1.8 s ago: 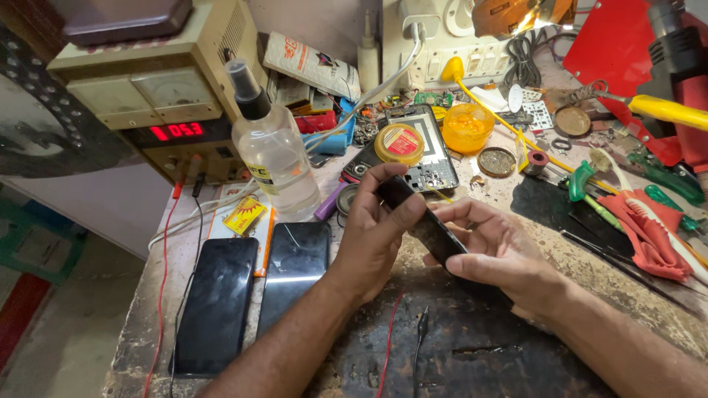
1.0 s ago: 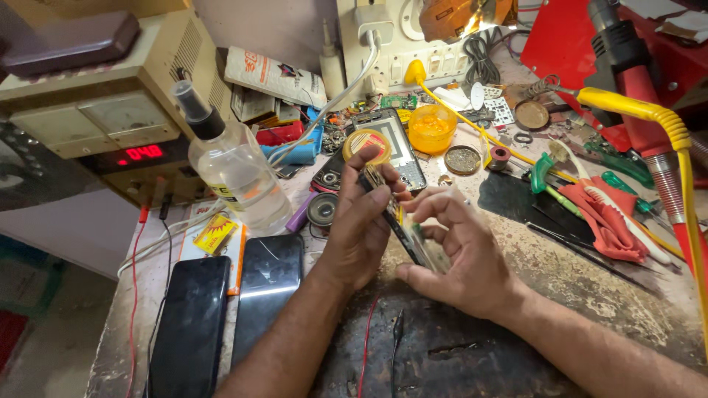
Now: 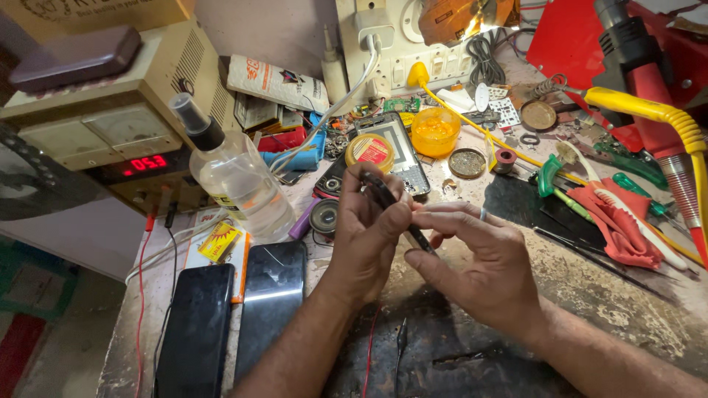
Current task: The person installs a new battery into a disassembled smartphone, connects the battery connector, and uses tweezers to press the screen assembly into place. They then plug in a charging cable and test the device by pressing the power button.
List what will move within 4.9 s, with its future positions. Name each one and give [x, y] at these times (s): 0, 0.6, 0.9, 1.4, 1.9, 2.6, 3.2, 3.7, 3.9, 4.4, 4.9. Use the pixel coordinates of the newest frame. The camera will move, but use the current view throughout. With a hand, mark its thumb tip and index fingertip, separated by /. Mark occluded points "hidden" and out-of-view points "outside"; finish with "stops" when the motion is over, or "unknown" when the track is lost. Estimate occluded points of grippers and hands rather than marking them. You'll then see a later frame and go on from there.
black smartphone with exposed battery: [407, 224] [401, 240] [389, 239] [396, 256] [388, 254] [389, 243] [388, 242] [386, 243] [385, 246] [384, 249] [381, 252]
black tweezers: [598, 263] [598, 263] [546, 237] [550, 232] [537, 177] [500, 194] [501, 193] [509, 194] [506, 195] [499, 194] [499, 195]
left hand: [402, 210]/[380, 173] [391, 192]/[368, 174] [381, 188]/[356, 176] [389, 206]/[367, 180] [382, 206]/[358, 180] [378, 194]/[356, 178] [376, 192]/[357, 177] [378, 194]/[355, 178] [376, 195]/[355, 179] [375, 198]/[353, 181] [374, 200]/[352, 188]
right hand: [411, 260]/[412, 216] [428, 237]/[421, 204] [533, 247]/[544, 228] [548, 220]/[559, 211] [495, 213]/[491, 187] [444, 213]/[466, 186] [439, 215]/[465, 190] [434, 218]/[470, 192] stops

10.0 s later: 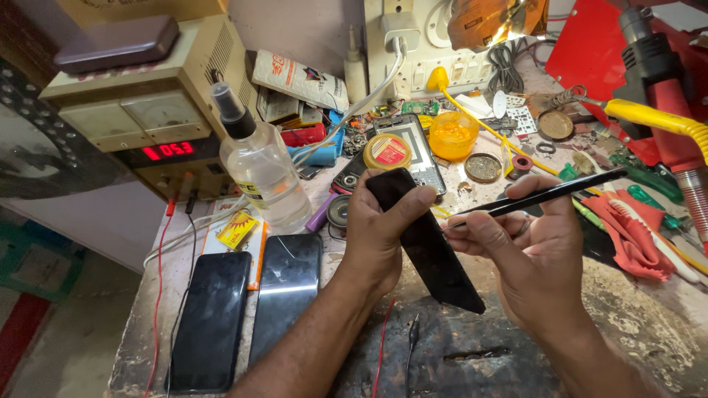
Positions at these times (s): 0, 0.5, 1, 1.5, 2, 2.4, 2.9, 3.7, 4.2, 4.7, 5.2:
black smartphone with exposed battery: [427, 242] [428, 254] [464, 231] [439, 232] [464, 246] [458, 245] stops
black tweezers: [539, 198] [540, 262] [518, 278] [561, 240] [552, 178] [527, 167] [531, 171] [528, 169] [528, 161] stops
left hand: [427, 192]/[399, 173] [400, 200]/[408, 161] [445, 224]/[425, 174] [424, 238]/[409, 217] [442, 240]/[432, 223] [441, 239]/[428, 224] [444, 240]/[432, 224] stops
right hand: [479, 217]/[512, 192] [492, 240]/[487, 235] [463, 244]/[493, 265] [486, 228]/[493, 232] [502, 205]/[507, 178] [476, 209]/[494, 177] [480, 213]/[499, 179] [472, 217]/[493, 182] [471, 212]/[492, 178] stops

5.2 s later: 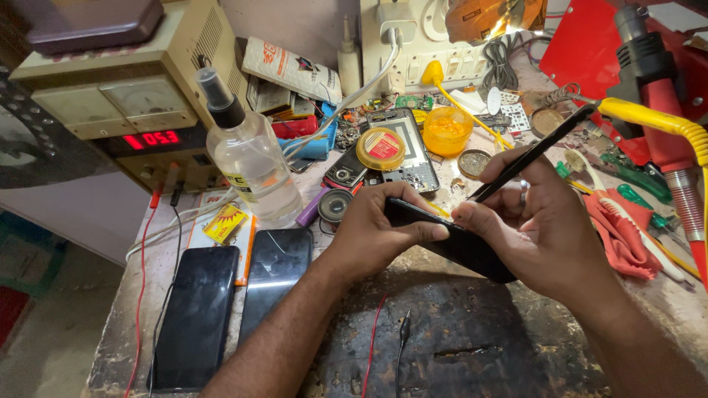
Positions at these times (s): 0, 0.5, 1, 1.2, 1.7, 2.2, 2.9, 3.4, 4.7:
black smartphone with exposed battery: [456, 242] [457, 245] [458, 244] [459, 244] [459, 247] [459, 247] [459, 250] [447, 250] [457, 306]
black tweezers: [527, 158] [523, 159] [526, 158] [527, 158] [533, 162] [534, 161] [532, 161] [523, 166] [509, 238]
left hand: [443, 237]/[428, 220] [444, 239]/[430, 222] [444, 238]/[430, 222] [444, 240]/[430, 222] [445, 242]/[430, 225] [446, 244]/[429, 224] [446, 245]/[431, 226] [441, 244]/[426, 229] [411, 321]/[407, 303]
right hand: [465, 212]/[485, 177] [465, 213]/[485, 179] [465, 214]/[487, 178] [467, 215]/[489, 180] [471, 216]/[494, 181] [470, 216]/[494, 182] [475, 216]/[492, 183] [459, 225]/[482, 189] [499, 369]/[517, 295]

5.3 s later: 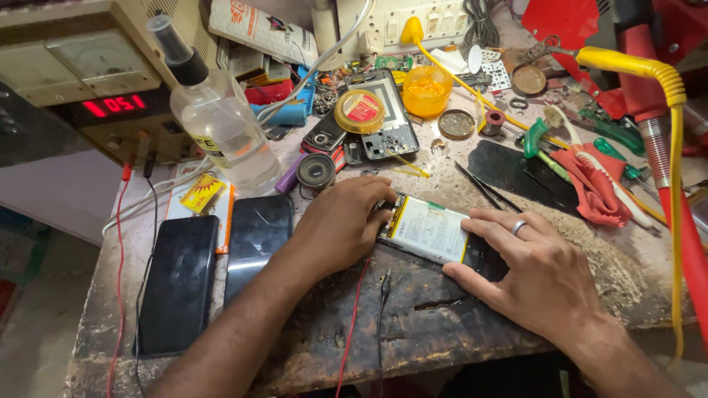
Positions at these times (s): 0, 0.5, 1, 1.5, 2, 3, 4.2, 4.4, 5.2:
black smartphone with exposed battery: [426, 230] [423, 228] [420, 229] [422, 230] [417, 229] [499, 177] [441, 230] stops
white charging cable: [158, 189] [158, 189] [158, 189] [158, 189] [158, 189] [158, 189] [158, 189] [158, 189] [167, 203]
red test lead: [352, 321] [352, 321] [352, 321] [352, 321] [352, 321] [352, 321] [352, 321] [360, 359] [53, 387]
left hand: [386, 217]/[390, 199] [386, 213]/[393, 194] [382, 209]/[385, 176] [396, 228]/[398, 201] [398, 253]/[392, 219] outside/[353, 343] [163, 274]/[160, 255] [141, 263]/[132, 255] [137, 245]/[127, 236]
right hand: [453, 270]/[469, 225] [450, 264]/[470, 210] [467, 280]/[492, 213] [460, 274]/[487, 210] [489, 269]/[482, 254] [530, 240]/[522, 204] [468, 297]/[480, 270] [471, 298]/[483, 271] [460, 304]/[475, 277]

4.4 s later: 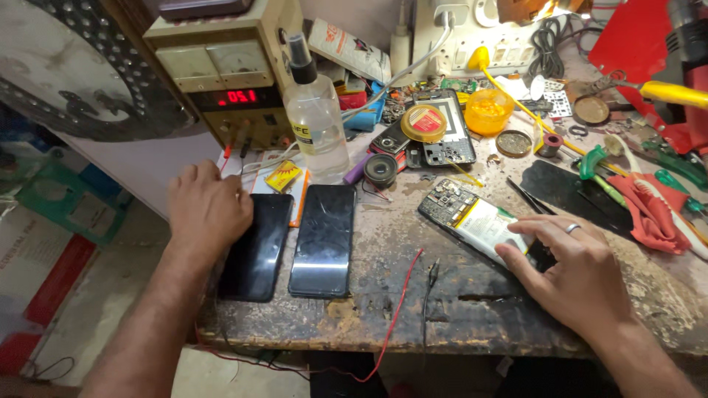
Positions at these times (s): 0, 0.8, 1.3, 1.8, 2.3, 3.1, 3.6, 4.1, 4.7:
white charging cable: [257, 165] [253, 168] [252, 172] [267, 132] [375, 124] [390, 184] [388, 242] [334, 286] [370, 316]
red test lead: [396, 312] [219, 212] stops
left hand: [244, 194]/[238, 188] [244, 180]/[238, 172] [253, 186]/[243, 184] [166, 11]/outside unknown
right hand: [503, 250]/[516, 231] [493, 252]/[508, 232] [496, 253]/[521, 217] [351, 312]/[351, 261] [302, 233]/[299, 174] outside unknown

